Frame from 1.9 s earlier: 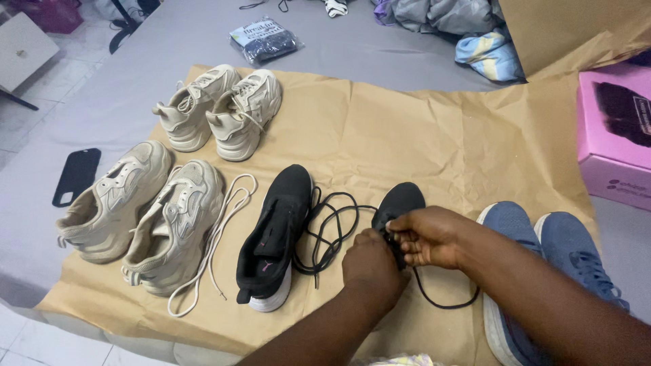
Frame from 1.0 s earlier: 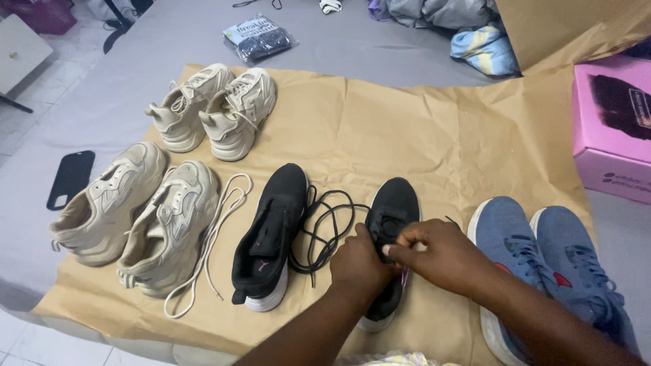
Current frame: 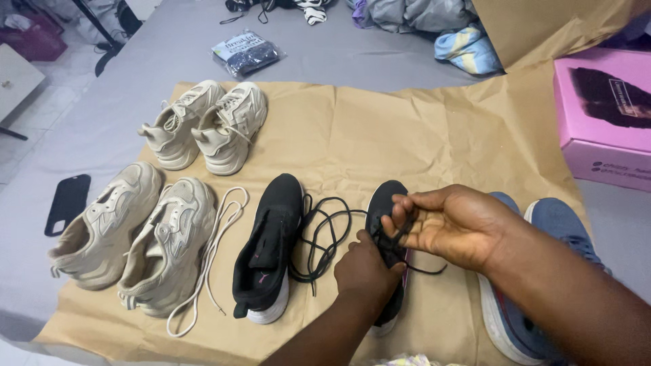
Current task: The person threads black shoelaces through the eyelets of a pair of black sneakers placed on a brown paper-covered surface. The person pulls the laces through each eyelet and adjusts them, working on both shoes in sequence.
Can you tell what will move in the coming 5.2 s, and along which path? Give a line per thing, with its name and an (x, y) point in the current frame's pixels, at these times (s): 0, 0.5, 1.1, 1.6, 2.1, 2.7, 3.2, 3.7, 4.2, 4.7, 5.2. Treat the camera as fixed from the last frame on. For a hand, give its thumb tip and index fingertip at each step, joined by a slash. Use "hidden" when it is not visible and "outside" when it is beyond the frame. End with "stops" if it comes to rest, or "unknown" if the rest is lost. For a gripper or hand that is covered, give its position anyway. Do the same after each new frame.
black shoelace: (405, 249) (406, 238) (365, 237) (363, 232) (368, 238) (378, 243) (406, 255) (367, 235) (378, 254) (428, 259) (380, 243)
left hand: (406, 271)/(367, 246) (399, 233)/(402, 250) (281, 194)/(290, 208) (270, 208)/(246, 198) (365, 258)/(355, 250) (353, 257)/(351, 255) (353, 253)/(353, 251) (368, 254)/(360, 254) (355, 257)/(352, 242) (363, 251)/(355, 237) (363, 246)/(361, 234)
right hand: (412, 195)/(398, 198) (422, 194)/(408, 195) (405, 261)/(406, 248) (404, 260)/(406, 249) (387, 255)/(379, 245) (403, 256)/(402, 265) (446, 266)/(436, 269) (375, 254)/(370, 238) (400, 266)/(402, 276) (495, 289)/(500, 296) (391, 247)/(380, 238)

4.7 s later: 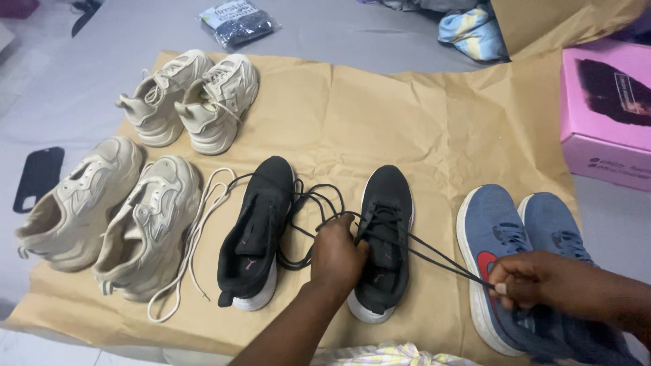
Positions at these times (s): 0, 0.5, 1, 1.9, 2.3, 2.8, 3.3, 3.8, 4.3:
black sneaker with white sole: (381, 244) (382, 246) (383, 247) (387, 236) (394, 234) (393, 234) (389, 237) (393, 240) (389, 248)
black shoelace: (427, 254) (379, 238) (380, 225) (384, 227) (377, 233) (382, 234) (394, 235) (411, 227) (416, 219)
left hand: (362, 245)/(354, 230) (362, 241)/(361, 227) (354, 237)/(354, 230) (409, 287)/(385, 242) (416, 288)/(399, 252) (418, 289)/(396, 260) (416, 286)/(386, 248) (420, 283)/(394, 241) (295, 203)/(296, 184)
right hand: (496, 288)/(501, 294) (392, 242)/(380, 232) (399, 295)/(401, 302) (388, 225)/(394, 227) (377, 222)/(381, 229) (391, 210)/(388, 218) (420, 196)/(412, 201) (446, 194)/(434, 194) (431, 214)/(424, 217)

